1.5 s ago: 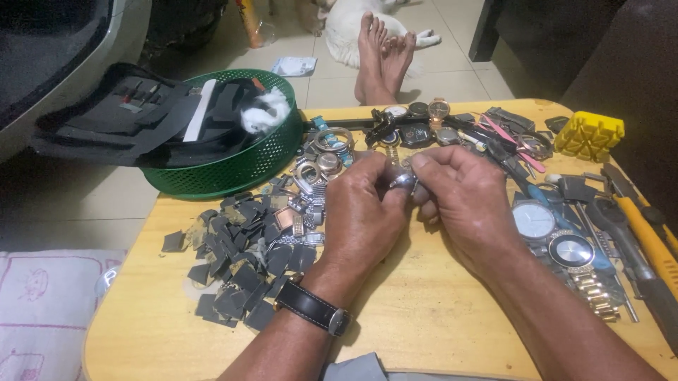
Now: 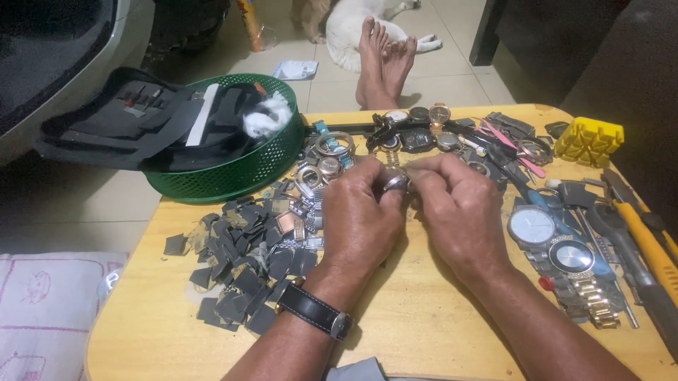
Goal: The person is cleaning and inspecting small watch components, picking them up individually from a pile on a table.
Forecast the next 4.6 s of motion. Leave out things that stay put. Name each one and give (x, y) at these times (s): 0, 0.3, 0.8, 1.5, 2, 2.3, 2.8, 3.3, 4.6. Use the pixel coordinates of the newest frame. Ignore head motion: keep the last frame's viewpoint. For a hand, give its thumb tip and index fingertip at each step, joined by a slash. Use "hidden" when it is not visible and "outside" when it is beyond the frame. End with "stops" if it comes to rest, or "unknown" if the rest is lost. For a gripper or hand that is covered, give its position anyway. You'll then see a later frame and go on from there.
right hand: (421, 173)/(407, 172) (412, 177)/(401, 175) (409, 176)/(397, 178) (409, 179)/(402, 179) (412, 180)/(399, 181) (409, 179)/(397, 183) (415, 175)/(405, 180) (416, 179)/(416, 165) (415, 174)/(422, 168)

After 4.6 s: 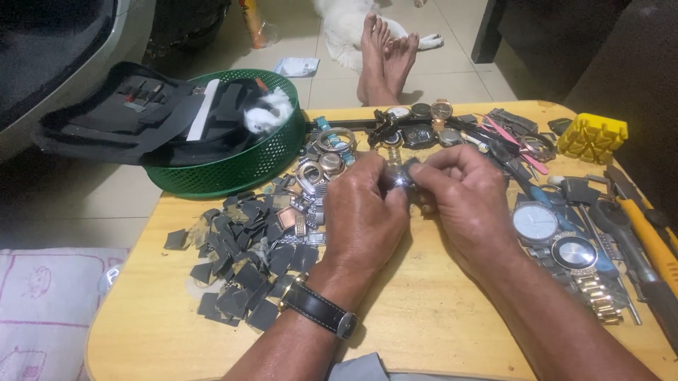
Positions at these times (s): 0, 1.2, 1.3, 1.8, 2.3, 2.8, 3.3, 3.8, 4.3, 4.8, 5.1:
small piece of dark sandpaper: (411, 167) (405, 181) (405, 184) (408, 190) (403, 190) (405, 189) (411, 182) (410, 187) stops
left hand: (388, 191)/(394, 187) (387, 187)/(394, 187) (388, 187)/(394, 189) (393, 182)/(397, 188) (389, 184)/(395, 186) (391, 184)/(393, 185) (389, 192)/(395, 185) (392, 190)/(397, 187) (399, 177)/(395, 185) (391, 187)/(394, 188) (389, 190)/(398, 188)
right hand: (416, 169)/(423, 163) (409, 171)/(411, 164) (406, 174)/(405, 166) (405, 178)/(404, 167) (404, 176)/(403, 166) (407, 175)/(405, 169) (418, 169)/(419, 155) (410, 173)/(420, 153) (406, 175)/(411, 167) (418, 175)/(422, 159) (425, 173)/(428, 160)

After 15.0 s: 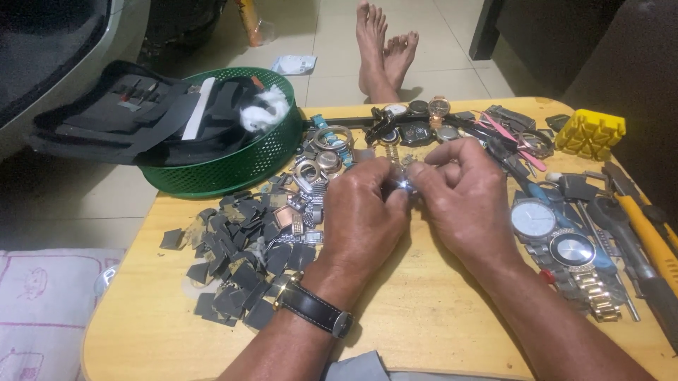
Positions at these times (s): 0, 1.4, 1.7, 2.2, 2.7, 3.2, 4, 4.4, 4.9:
small piece of dark sandpaper: hidden hidden hidden (408, 191) hidden hidden (412, 162) (412, 163) hidden
right hand: (421, 171)/(427, 156) (421, 168)/(417, 161) (416, 170)/(414, 165) (410, 175)/(407, 167) (415, 167)/(416, 157) (419, 164)/(418, 156) (422, 152)/(413, 163) (421, 152)/(418, 159) (416, 158)/(413, 163)

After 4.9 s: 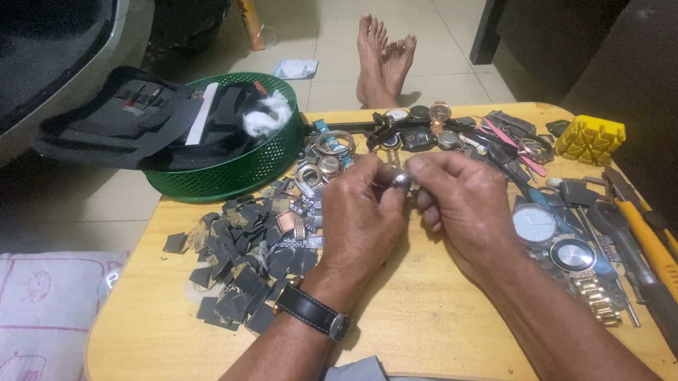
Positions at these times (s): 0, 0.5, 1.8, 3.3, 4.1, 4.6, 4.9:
silver watch case: (403, 181) (396, 182) (411, 183) (416, 185) (411, 186) stops
left hand: (389, 188)/(398, 185) (385, 184)/(392, 187) (423, 189)/(403, 164) (421, 199)/(410, 158) (417, 193)/(408, 157) (421, 196)/(411, 158) (415, 192)/(404, 154)
right hand: (417, 162)/(413, 167) (401, 167)/(400, 163) (422, 158)/(428, 156) (428, 164)/(426, 154) (425, 162)/(428, 149) (427, 160)/(428, 147) (422, 163)/(425, 149)

